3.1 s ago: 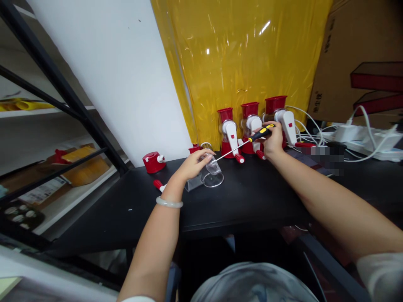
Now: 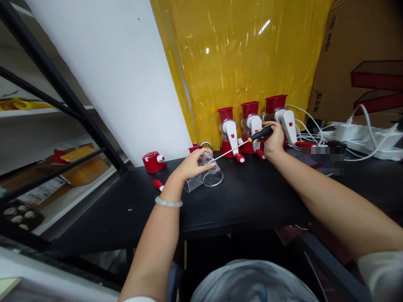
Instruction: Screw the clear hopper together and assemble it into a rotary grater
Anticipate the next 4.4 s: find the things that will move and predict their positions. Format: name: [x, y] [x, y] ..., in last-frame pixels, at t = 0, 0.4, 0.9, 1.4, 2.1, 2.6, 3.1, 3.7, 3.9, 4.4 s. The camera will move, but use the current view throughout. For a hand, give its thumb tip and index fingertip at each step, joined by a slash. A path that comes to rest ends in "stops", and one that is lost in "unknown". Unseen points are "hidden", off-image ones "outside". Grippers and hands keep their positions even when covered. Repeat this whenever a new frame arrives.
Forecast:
right hand: [273, 121]/[265, 124] [271, 117]/[266, 125] [267, 117]/[265, 125] [274, 120]/[265, 126] [270, 121]/[264, 125] [275, 120]/[265, 125] [270, 117]/[266, 125] [267, 117]/[266, 124] [274, 118]/[265, 125] [265, 118]/[265, 123]

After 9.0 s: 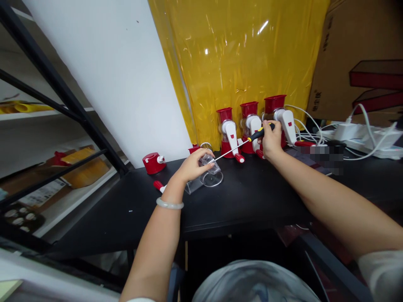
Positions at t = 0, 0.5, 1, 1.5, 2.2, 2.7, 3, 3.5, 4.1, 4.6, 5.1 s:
left hand: [214, 164]/[214, 158] [214, 164]/[214, 158] [214, 164]/[214, 158] [214, 164]/[214, 158] [214, 164]/[214, 158] [206, 161]/[213, 157] stops

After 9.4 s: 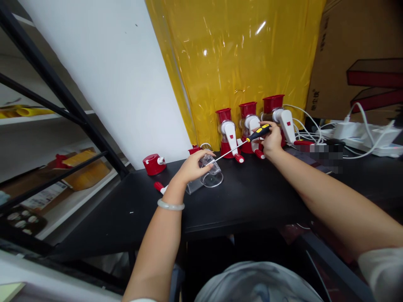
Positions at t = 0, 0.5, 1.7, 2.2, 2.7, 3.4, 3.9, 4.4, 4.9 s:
black and yellow screwdriver: [248, 139] [249, 140] [250, 140] [249, 141] [248, 143] [241, 148] [246, 141] [251, 135] [251, 135]
clear plastic hopper: [207, 174] [207, 173] [207, 174] [206, 172] [201, 160] [202, 156] [206, 158] [209, 158] [210, 158]
small metal screw: hidden hidden hidden hidden [212, 179] [213, 178] [210, 166] [212, 152] [210, 153]
left hand: [211, 165]/[215, 156] [212, 165]/[215, 157] [213, 167]/[215, 157] [213, 170]/[212, 158] [204, 154]/[195, 144] [204, 153]/[193, 146] [207, 157]/[196, 150] [206, 157]/[203, 148] [210, 154]/[208, 154]

